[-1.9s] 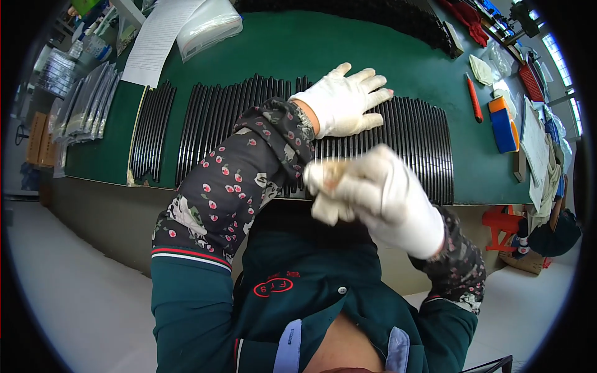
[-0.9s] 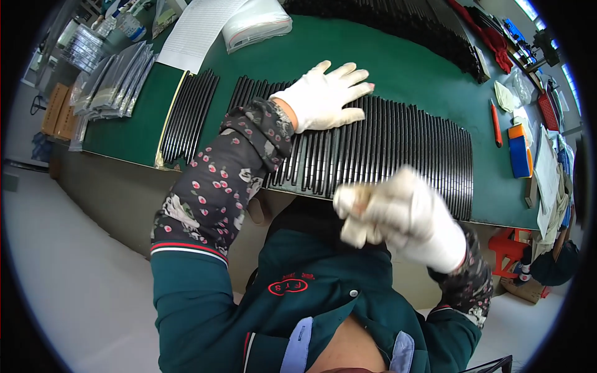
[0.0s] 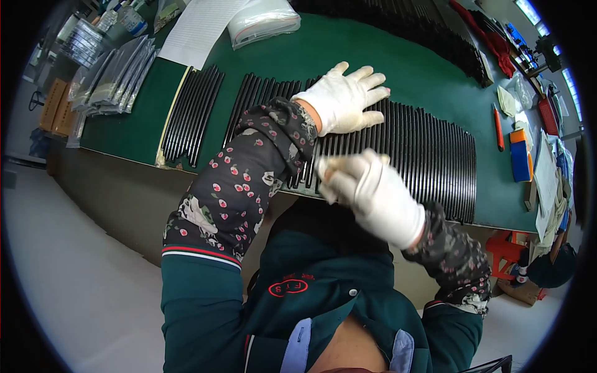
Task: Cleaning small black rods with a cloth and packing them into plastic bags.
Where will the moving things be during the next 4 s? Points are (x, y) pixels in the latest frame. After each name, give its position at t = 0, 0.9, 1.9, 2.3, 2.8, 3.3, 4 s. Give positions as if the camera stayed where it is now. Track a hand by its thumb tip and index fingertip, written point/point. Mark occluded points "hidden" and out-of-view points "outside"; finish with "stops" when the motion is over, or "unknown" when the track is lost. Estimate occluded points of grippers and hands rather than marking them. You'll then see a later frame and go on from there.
stained off-white cloth: (329, 179) (303, 194) (270, 204) (294, 235) (253, 237) (258, 159) (296, 230)
left hand: (379, 119)/(382, 89) (345, 111)/(353, 79) (350, 110)/(355, 78) (298, 87)/(306, 48) (309, 108)/(318, 77) (311, 105)/(318, 76) (285, 88)/(289, 54)
right hand: (336, 207)/(326, 191) (317, 217)/(313, 207) (288, 229)/(279, 215) (310, 248)/(296, 226) (269, 236)/(260, 224) (269, 186)/(265, 172) (311, 240)/(294, 218)

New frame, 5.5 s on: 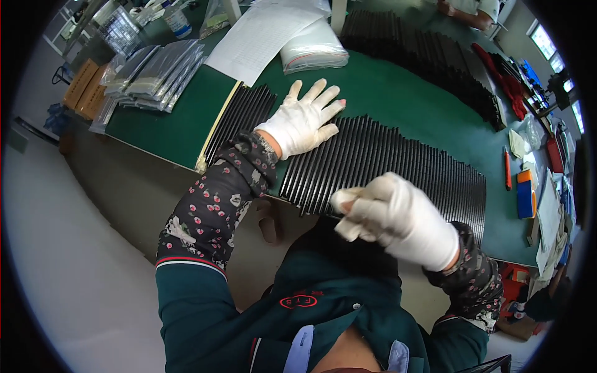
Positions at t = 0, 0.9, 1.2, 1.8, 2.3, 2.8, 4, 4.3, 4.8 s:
stained off-white cloth: (349, 216) (505, 203) (504, 212) stops
long row of black rods: (387, 168) (387, 168) (392, 186) (392, 185) (395, 189) (386, 184) (400, 185) stops
left hand: (332, 131)/(340, 103) (315, 220)/(331, 163) (304, 196)/(314, 141) (299, 194)/(307, 139) (300, 194)/(308, 139) (295, 193)/(307, 135) (303, 190)/(311, 133) (291, 188)/(299, 131) (288, 182)/(294, 131)
right hand: (361, 229)/(351, 213) (481, 230)/(493, 210) (455, 258)/(468, 226) (447, 262)/(459, 225) (434, 264)/(436, 213) (427, 222)/(440, 182) (377, 293)/(381, 247) (475, 240)/(483, 229) (473, 245)/(479, 232)

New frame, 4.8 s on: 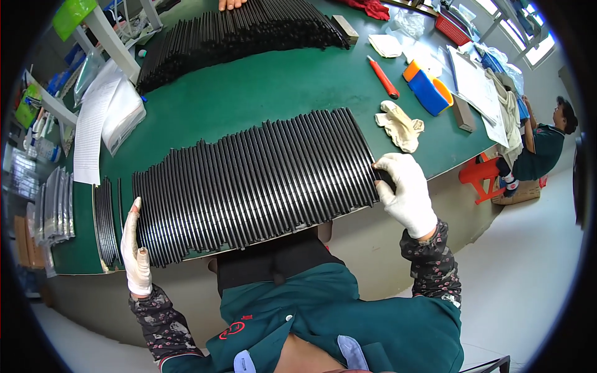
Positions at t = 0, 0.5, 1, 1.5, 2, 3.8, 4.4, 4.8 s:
long row of black rods: (257, 185) (257, 186) (259, 182) (256, 185) (253, 186) (244, 189) (241, 189) (239, 190)
right hand: (383, 184)/(379, 168) (385, 178)/(378, 173) (377, 182)/(377, 170) (370, 186)/(370, 175) (368, 190)/(358, 176) (334, 219)/(327, 205) (325, 230)/(314, 211) (321, 230)/(304, 212)

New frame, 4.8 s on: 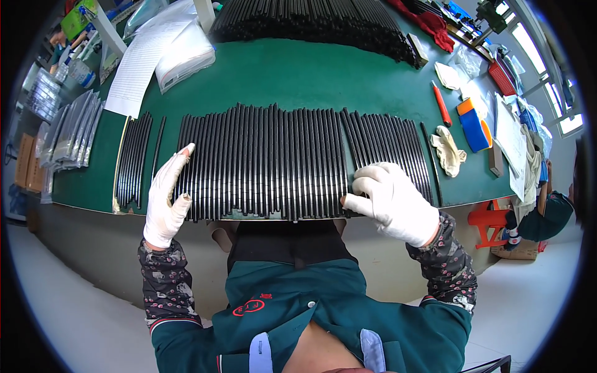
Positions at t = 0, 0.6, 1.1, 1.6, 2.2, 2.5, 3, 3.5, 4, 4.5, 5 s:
long row of black rods: (300, 164) (300, 162) (299, 163) (302, 163) (294, 161) (295, 157) (291, 150) (291, 143) (294, 138) (290, 131) (290, 130)
right hand: (363, 225)/(357, 203) (357, 219)/(344, 201) (349, 214)/(331, 199) (340, 208)/(317, 196) (321, 204)/(301, 195) (314, 200)/(296, 191) (301, 194)/(283, 187) (296, 193)/(271, 188) (280, 188)/(262, 183) (266, 188)/(244, 184) (247, 184)/(228, 181)

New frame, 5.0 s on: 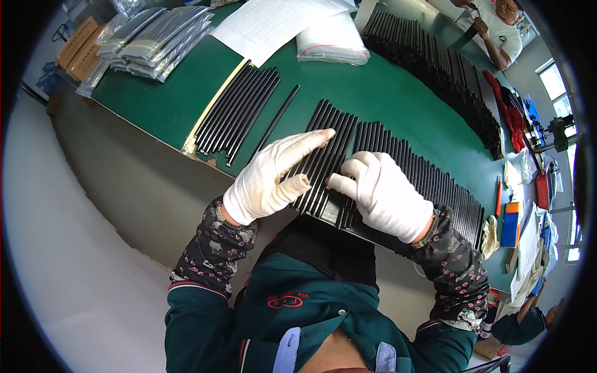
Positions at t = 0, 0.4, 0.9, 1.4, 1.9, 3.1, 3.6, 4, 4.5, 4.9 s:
clear plastic zip bag: hidden hidden hidden hidden hidden hidden hidden (332, 41) (327, 43) (403, 9)
long row of black rods: (394, 163) (394, 167) (391, 194) stops
right hand: (354, 195)/(339, 185) (341, 188)/(329, 179) (381, 220)/(369, 203) (432, 240)/(436, 218) (425, 242)/(444, 210) (482, 341)/(488, 336) (439, 216)/(442, 209) (355, 82)/(355, 72) (351, 40)/(352, 43) (447, 2)/(439, 5)

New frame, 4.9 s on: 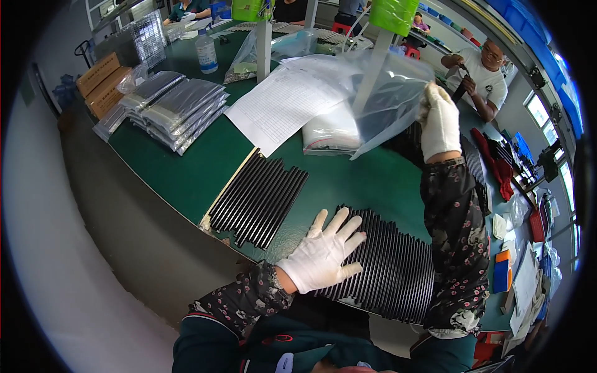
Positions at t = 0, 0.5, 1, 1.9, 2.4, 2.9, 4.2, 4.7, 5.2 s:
clear plastic zip bag: (387, 101) (459, 238) (408, 292) (359, 339) (382, 299) (366, 330) (386, 331) (421, 351) (477, 281)
left hand: (356, 268)/(357, 235) (360, 280)/(353, 225) (332, 322)/(330, 322) (282, 299)/(317, 293) (316, 310)/(320, 303) (335, 348)/(331, 339) (365, 366)/(357, 360) (376, 354)/(364, 362) (412, 271)/(415, 275)
right hand: (427, 82)/(419, 87) (495, 255)/(485, 261) (438, 299)/(425, 307) (417, 327)/(406, 336) (423, 311)/(420, 297) (368, 360)/(383, 350) (354, 368)/(369, 366) (429, 354)/(427, 357) (453, 284)/(457, 284)

